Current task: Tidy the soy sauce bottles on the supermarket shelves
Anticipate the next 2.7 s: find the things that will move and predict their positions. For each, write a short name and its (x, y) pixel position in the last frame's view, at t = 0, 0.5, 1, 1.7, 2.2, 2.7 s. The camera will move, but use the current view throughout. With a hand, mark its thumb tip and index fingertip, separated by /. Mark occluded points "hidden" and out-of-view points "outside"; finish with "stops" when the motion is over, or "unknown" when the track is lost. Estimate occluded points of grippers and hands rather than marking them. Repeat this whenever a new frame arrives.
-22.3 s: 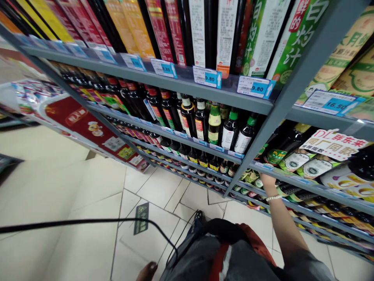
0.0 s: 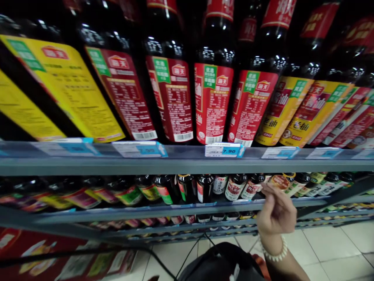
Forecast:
right hand: (260, 192)/(266, 186) (245, 195)/(258, 185) (256, 195)/(267, 179) (258, 176)/(266, 167) (256, 181)/(270, 165) (207, 176)/(219, 166)

